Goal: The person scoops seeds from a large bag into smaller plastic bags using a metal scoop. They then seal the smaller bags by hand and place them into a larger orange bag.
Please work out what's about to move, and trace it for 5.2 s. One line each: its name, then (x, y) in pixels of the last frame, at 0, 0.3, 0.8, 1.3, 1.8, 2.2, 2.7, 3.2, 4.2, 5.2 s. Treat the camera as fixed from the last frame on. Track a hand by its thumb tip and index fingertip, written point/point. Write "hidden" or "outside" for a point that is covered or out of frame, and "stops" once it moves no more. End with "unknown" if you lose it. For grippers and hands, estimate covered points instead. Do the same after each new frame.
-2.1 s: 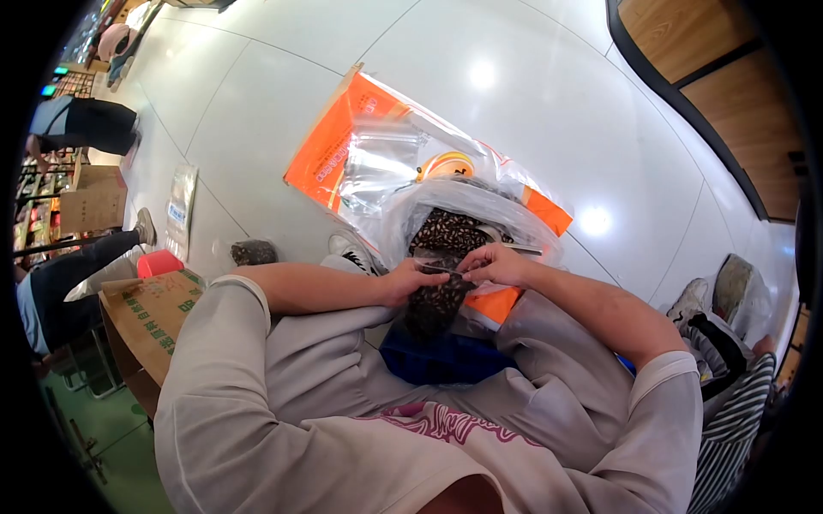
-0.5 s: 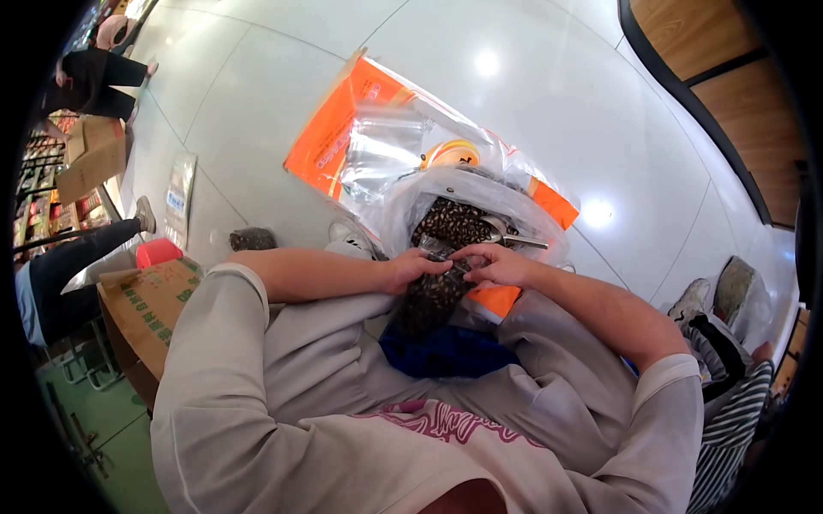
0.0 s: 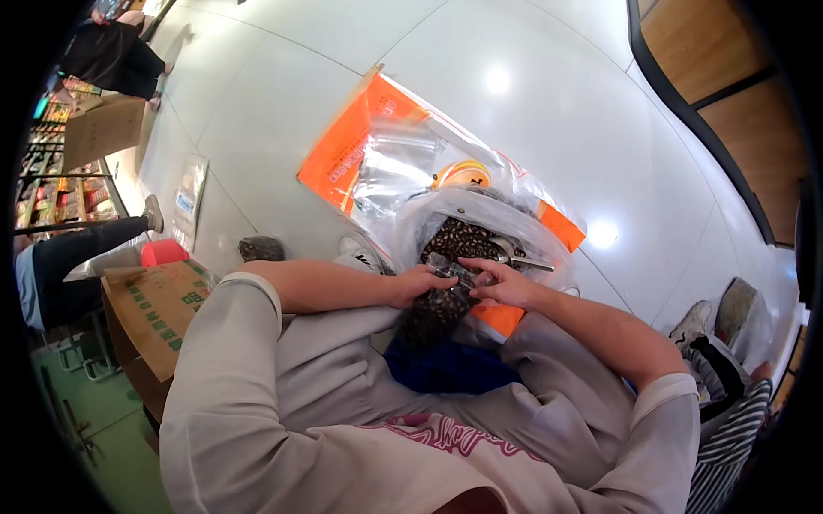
clear zip pouch filled with dark seeds: (437, 305) (437, 305) (446, 299) (458, 310) outside outside outside (419, 488) (439, 427) (489, 337)
left hand: (455, 277)/(462, 281) (455, 275)/(461, 279) (455, 289)/(460, 277) (448, 314)/(483, 277) outside outside outside outside/(398, 483) (351, 393)/(378, 385) (449, 304)/(459, 295)
right hand: (473, 293)/(459, 260) (476, 287)/(467, 255) (478, 287)/(475, 280) (506, 334)/(510, 327) unknown

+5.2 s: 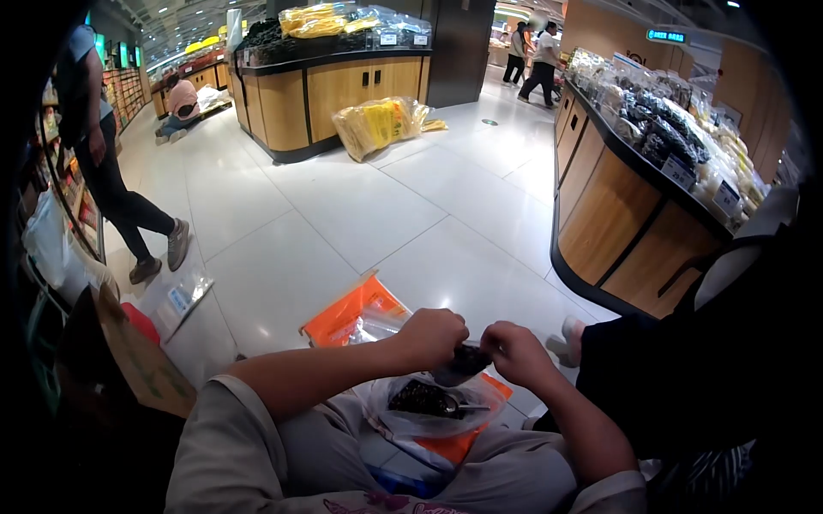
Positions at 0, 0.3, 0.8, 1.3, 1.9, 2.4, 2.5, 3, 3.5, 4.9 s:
clear zip pouch filled with dark seeds: (463, 362) (458, 361) (456, 367) (456, 359) (460, 356) (475, 348) (482, 340) (491, 352) (512, 321) (472, 333)
left hand: (447, 346)/(451, 342) (447, 341)/(450, 338) (457, 341)/(458, 340) (440, 336)/(440, 337) (452, 336)/(449, 335) (459, 363)/(469, 334) (457, 377)/(473, 339) (474, 384)/(486, 364) (495, 356)/(507, 329) (460, 357)/(469, 337)
right hand: (489, 345)/(488, 344) (481, 340)/(480, 339) (482, 345)/(477, 343) (490, 347)/(487, 347) (483, 345)/(483, 342) (505, 335)/(505, 334) (521, 321)/(523, 322) (545, 308)/(544, 313) (567, 294)/(552, 282) (535, 313)/(542, 297)

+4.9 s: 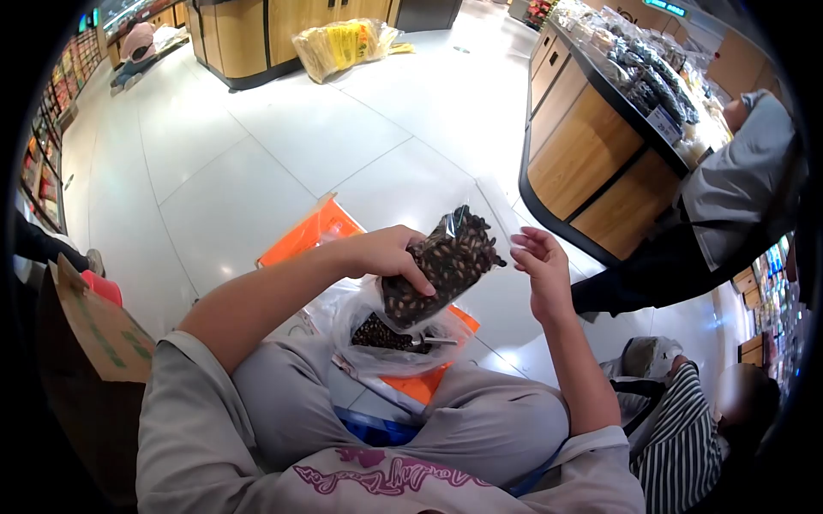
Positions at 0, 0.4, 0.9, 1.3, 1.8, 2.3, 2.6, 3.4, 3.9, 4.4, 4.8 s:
clear zip pouch filled with dark seeds: (444, 261) (448, 291) (469, 242) (476, 224) (473, 244) (477, 248) (477, 260) (473, 307) (448, 304) (438, 281) (456, 291)
left hand: (430, 289)/(439, 266) (423, 307)/(434, 284) (439, 202)/(426, 198) (472, 235)/(457, 168) (441, 229)/(418, 164) (425, 219)/(420, 203) (418, 236)/(424, 228) (471, 292)/(485, 272) (451, 265)/(457, 262) (428, 243)/(431, 241) (423, 275)/(422, 270)
right hand: (514, 241)/(522, 225) (501, 245)/(496, 255) (535, 226)/(526, 237) (521, 227)/(513, 222) (537, 229)/(522, 233) (559, 219)/(546, 238) (543, 225)/(534, 245) (485, 284)/(486, 282) (474, 292)/(476, 290) (490, 279)/(492, 276) (496, 274)/(499, 272)

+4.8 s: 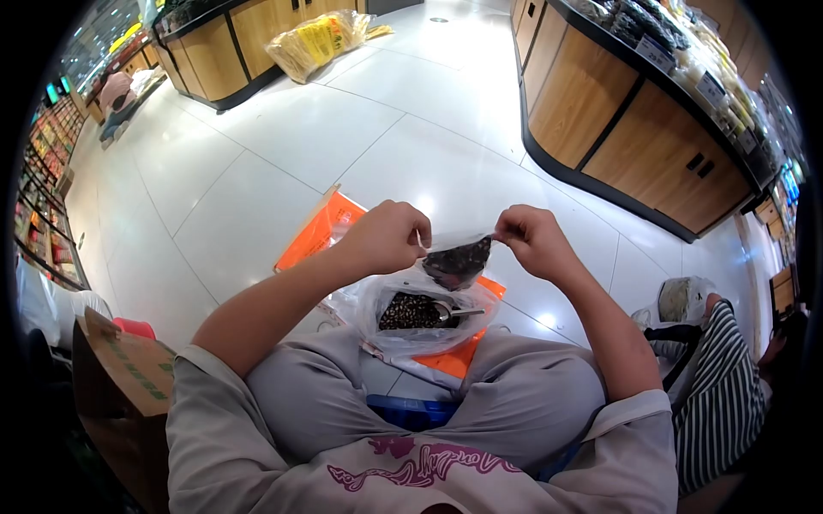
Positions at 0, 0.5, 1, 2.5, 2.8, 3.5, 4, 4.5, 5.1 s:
clear zip pouch filled with dark seeds: (457, 258) (448, 276) (444, 271) (222, 368) (229, 368) (251, 343) stops
left hand: (423, 247)/(421, 243) (443, 251)/(438, 246) (427, 248)/(426, 241) (230, 349)/(229, 348) (246, 376)/(243, 375) (353, 271)/(354, 264) (404, 273)/(400, 276) (376, 268)/(379, 265) (377, 278)/(381, 268)
right hand: (499, 233)/(502, 231) (482, 247)/(493, 248) (470, 250)/(475, 248) (497, 304)/(494, 286) (495, 305)/(492, 289) (478, 300)/(480, 292) (449, 313)/(447, 307) (456, 314)/(447, 300) (472, 315)/(462, 308)

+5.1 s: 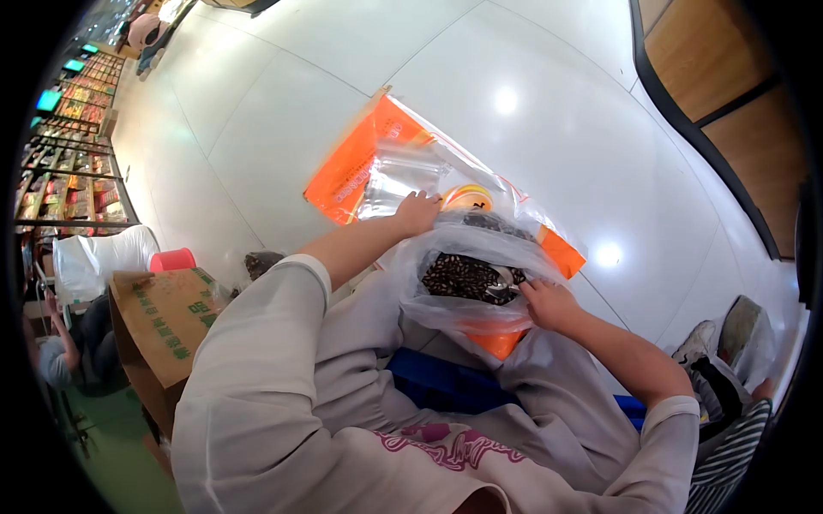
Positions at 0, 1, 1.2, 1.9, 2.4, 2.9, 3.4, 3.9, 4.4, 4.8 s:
empty clear zip pouch: hidden (396, 188) (396, 191) (399, 182) (388, 191) (398, 191) (450, 223) (515, 336) (513, 331) (543, 287)
left hand: (427, 218)/(434, 203) (384, 221)/(385, 206) (385, 242)/(393, 222) (374, 223)/(371, 224) (364, 220)/(360, 220) (365, 157)/(364, 156) (424, 157)/(430, 160) (423, 206)/(427, 203) (430, 206)/(429, 205) (453, 250)/(451, 244)
right hand: (533, 301)/(525, 286) (522, 293)/(513, 274) (525, 291)/(514, 274) (527, 295)/(523, 286) (530, 298)/(527, 290) (519, 303)/(512, 284) (501, 294)/(496, 287) (540, 348)/(533, 349) (537, 340)/(532, 340) (584, 302)/(585, 297)

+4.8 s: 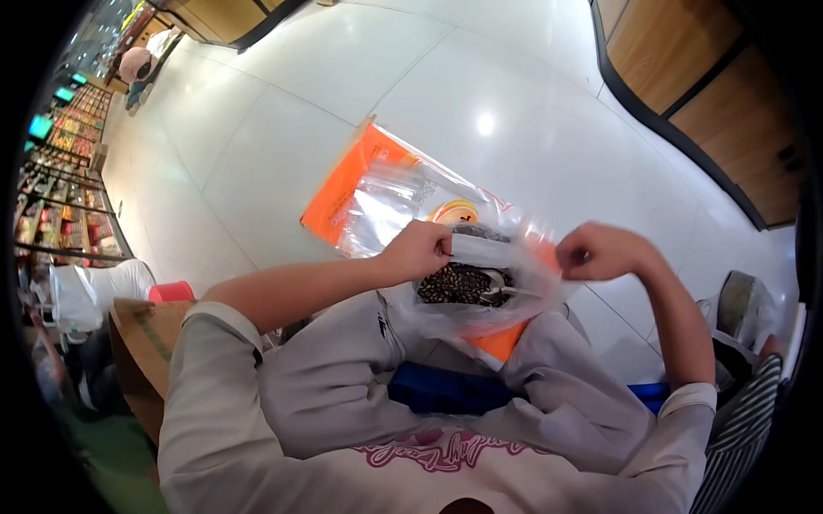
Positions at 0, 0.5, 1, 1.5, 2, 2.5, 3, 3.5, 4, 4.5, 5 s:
empty clear zip pouch: (530, 272) (540, 124) (504, 121) (385, 175) (345, 191) (359, 209) (352, 207) (331, 195) (325, 205) (331, 210) (321, 195)
left hand: (446, 252)/(443, 246) (400, 157)/(393, 145) (437, 206)/(486, 193) (407, 131)/(411, 156) (430, 199)/(418, 218) (450, 235)/(432, 243) (446, 234)/(418, 250) (438, 248)/(402, 254) (436, 237)/(401, 238) (435, 249)/(408, 246) (440, 276)/(409, 275)
right hand: (569, 279)/(569, 276) (622, 119)/(602, 138) (652, 128)/(605, 128) (488, 241)/(473, 149) (418, 262)/(409, 219) (465, 251)/(455, 239) (461, 243)/(481, 250) (447, 256)/(474, 271) (432, 251)/(477, 273) (439, 259)/(479, 274) (446, 290)/(463, 278)

